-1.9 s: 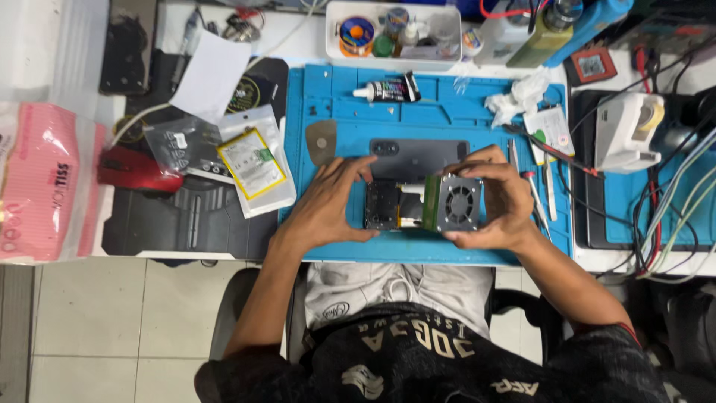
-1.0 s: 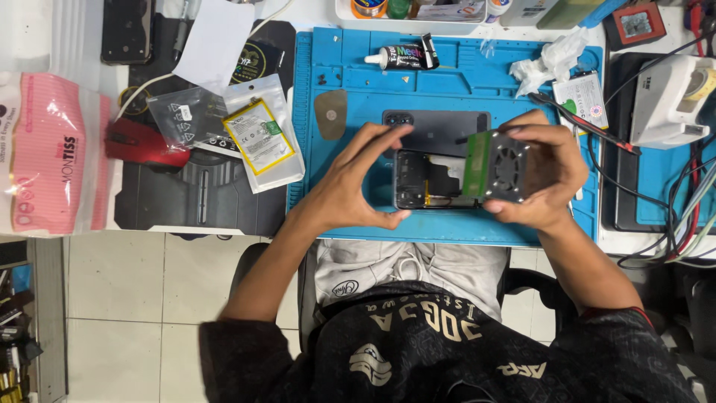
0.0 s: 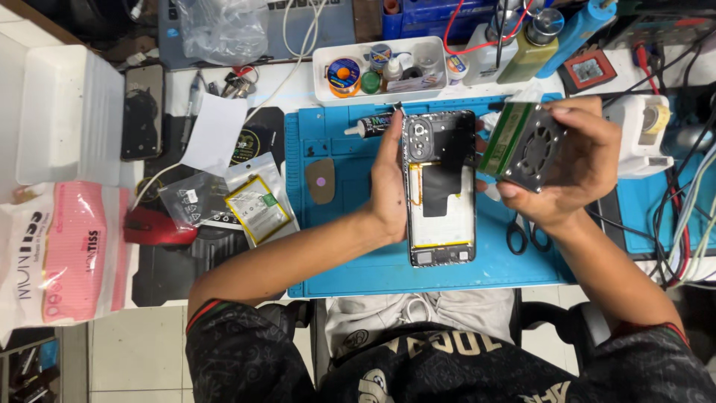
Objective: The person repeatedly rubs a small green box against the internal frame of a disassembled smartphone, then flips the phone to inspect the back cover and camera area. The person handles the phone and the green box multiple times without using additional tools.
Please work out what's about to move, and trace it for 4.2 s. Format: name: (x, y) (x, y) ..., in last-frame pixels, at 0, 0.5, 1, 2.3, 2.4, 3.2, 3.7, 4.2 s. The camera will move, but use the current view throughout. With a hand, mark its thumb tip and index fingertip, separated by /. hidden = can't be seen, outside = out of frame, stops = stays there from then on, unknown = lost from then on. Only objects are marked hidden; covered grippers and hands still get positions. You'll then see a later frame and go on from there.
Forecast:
disassembled smartphone with exposed battery: (440, 188) (434, 175) (431, 163) (431, 163) (424, 158) (430, 163) (431, 169) (436, 177)
small green box with black fan: (522, 146) (544, 145) (533, 140) (495, 119) (477, 167) (500, 148) (498, 168) (505, 104)
left hand: (397, 106)/(477, 127) (388, 97)/(474, 112) (385, 97)/(450, 104) (388, 100)/(454, 114) (384, 99)/(452, 110) (383, 102)/(443, 110) (388, 109)/(443, 108) (384, 130)/(456, 145)
right hand: (495, 184)/(562, 111) (550, 187)/(544, 83) (537, 193)/(539, 70) (501, 179)/(502, 68) (502, 210)/(477, 110) (514, 195)/(503, 90) (511, 215)/(492, 112) (515, 172)/(523, 56)

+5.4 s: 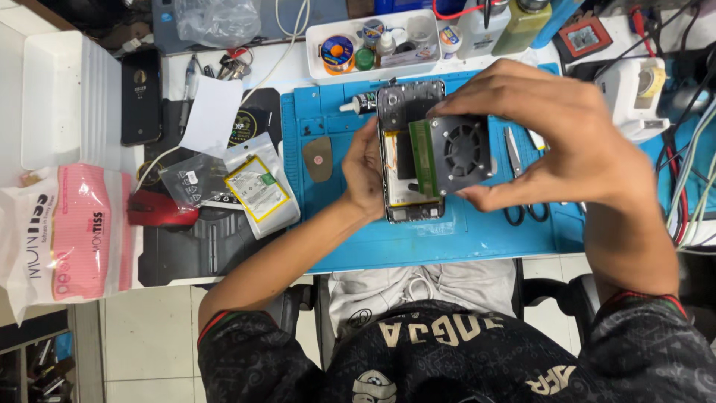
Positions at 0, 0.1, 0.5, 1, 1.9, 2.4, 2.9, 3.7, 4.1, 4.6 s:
disassembled smartphone with exposed battery: (407, 151) (405, 146) (420, 151) (426, 155) (439, 166) (448, 178) (394, 112) (426, 154) (427, 155) (422, 146)
small green box with black fan: (452, 154) (448, 151) (494, 124) (489, 171) (491, 156) (514, 139) (483, 170) hidden hidden (458, 64)
left hand: (372, 123)/(410, 119) (367, 119)/(407, 115) (380, 125)/(434, 121) (388, 118)/(454, 119) (402, 137)/(447, 134) (412, 144)/(472, 156) (339, 79)/(416, 72) (389, 110)/(452, 113) (391, 111)/(453, 115) (381, 106)/(446, 109)
right hand: (467, 184)/(454, 108) (457, 178)/(455, 108) (469, 158)/(518, 77) (460, 202)/(520, 128) (460, 197)/(520, 117) (483, 176)/(543, 95) (465, 207)/(504, 129) (521, 94)/outside (484, 78)/outside (447, 113)/outside

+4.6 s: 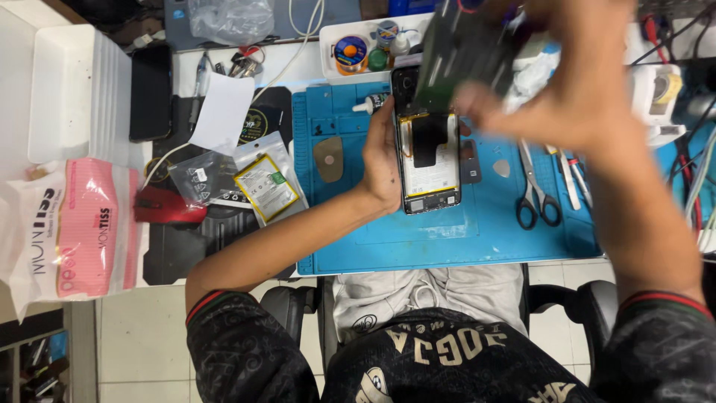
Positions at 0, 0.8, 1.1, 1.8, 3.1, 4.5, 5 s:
disassembled smartphone with exposed battery: (427, 140) (431, 138) (431, 137) (433, 137) (445, 148) (410, 107) (454, 160)
small green box with black fan: (468, 56) (471, 145) (473, 157) (474, 159) (482, 190) (470, 191) (525, 156)
left hand: (387, 99)/(453, 103) (394, 103)/(446, 105) (392, 96)/(456, 97) (393, 96)/(460, 99) (404, 103)/(473, 112) (360, 61)/(438, 67) (431, 118)/(489, 132)
right hand: (455, 106)/outside (447, 176)/(492, 113) (446, 183)/(498, 121) (452, 194)/(510, 119) (456, 229)/(523, 153) (449, 227)/(509, 147) (490, 192)/(574, 122)

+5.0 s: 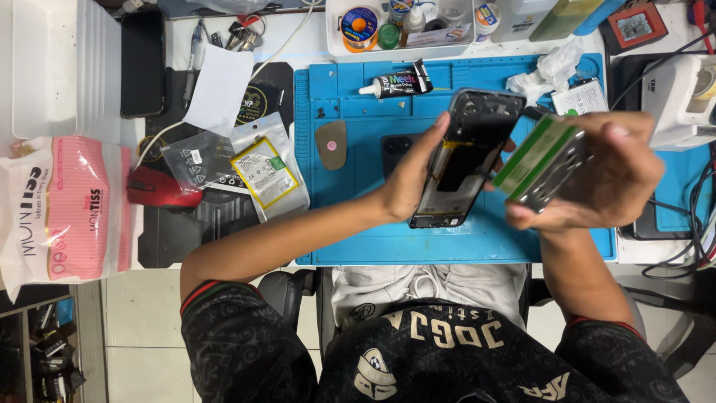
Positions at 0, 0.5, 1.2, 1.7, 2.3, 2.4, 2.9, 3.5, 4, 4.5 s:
disassembled smartphone with exposed battery: (464, 160) (448, 131) (444, 129) (459, 147) (461, 155) (454, 146) (461, 158) (440, 117) (466, 163) (424, 107)
small green box with black fan: (545, 165) (471, 205) (567, 155) (498, 208) (519, 191) (480, 215) (568, 134) (472, 203) (570, 135) (445, 228)
left hand: (442, 113)/(504, 131) (409, 76)/(485, 102) (402, 77)/(480, 99) (422, 97)/(493, 126) (433, 104)/(503, 141) (420, 94)/(490, 124) (430, 107)/(498, 135) (393, 64)/(475, 92) (442, 113)/(501, 149) (368, 54)/(456, 64)
right hand: (502, 201)/(604, 131) (449, 242)/(517, 167) (517, 190)/(640, 128) (473, 241)/(552, 173) (478, 225)/(568, 161) (458, 246)/(526, 186) (518, 175)/(634, 112) (447, 239)/(514, 172) (519, 182)/(627, 112) (429, 255)/(478, 194)

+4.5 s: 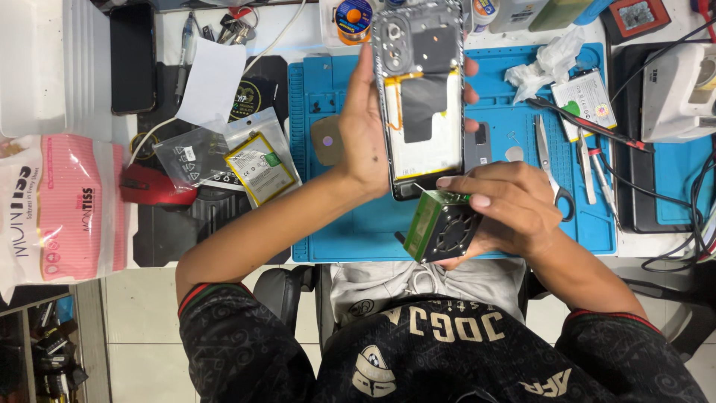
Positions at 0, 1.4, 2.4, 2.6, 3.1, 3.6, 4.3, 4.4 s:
disassembled smartphone with exposed battery: (422, 101) (408, 90) (460, 147) (443, 121) (446, 125) (463, 165) (415, 93) (416, 95)
small green box with black fan: (443, 226) (472, 199) (509, 167) (450, 210) (539, 150) (525, 154) (465, 205) (475, 195)
left hand: (363, 45)/(455, 56) (346, 32)/(440, 41) (440, 99)/(499, 111) (401, 59)/(482, 92) (400, 63)/(482, 103) (462, 114)/(505, 144) (354, 29)/(451, 44) (355, 35)/(452, 49)
right hand: (427, 253)/(478, 192) (445, 236)/(522, 165) (473, 213)/(571, 133) (433, 242)/(494, 173) (493, 188)/(627, 118) (483, 192)/(597, 130) (442, 240)/(520, 167) (452, 238)/(538, 162)

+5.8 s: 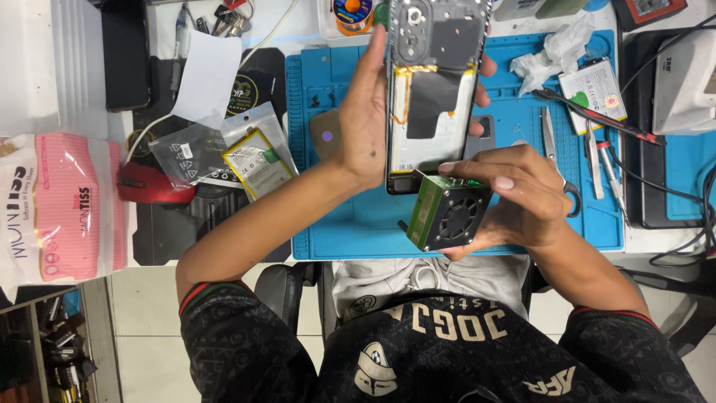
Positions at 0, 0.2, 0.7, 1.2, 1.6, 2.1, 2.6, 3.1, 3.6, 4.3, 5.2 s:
disassembled smartphone with exposed battery: (433, 96) (453, 121) (466, 151) (415, 90) (442, 107) (465, 162) (447, 113) (440, 106) (467, 158) (446, 116) (453, 127)
small green box with black fan: (449, 213) (445, 210) (559, 129) (489, 182) (463, 203) (555, 141) (492, 185) (457, 206) (561, 132) (444, 213) (538, 147)
left hand: (375, 32)/(469, 55) (410, 60)/(491, 85) (445, 96)/(506, 142) (344, 20)/(451, 30) (390, 52)/(478, 87) (462, 118)/(506, 154) (403, 51)/(491, 86) (391, 49)/(476, 74) (462, 112)/(505, 149) (396, 55)/(481, 95) (412, 68)/(490, 112)
right hand: (428, 245)/(493, 174) (426, 240)/(493, 175) (510, 169)/(659, 104) (459, 221)/(558, 148) (439, 236)/(518, 169) (505, 174)/(650, 114) (459, 224)/(558, 154) (436, 243)/(508, 173) (511, 169)/(657, 109) (429, 240)/(492, 181) (488, 180)/(627, 127)

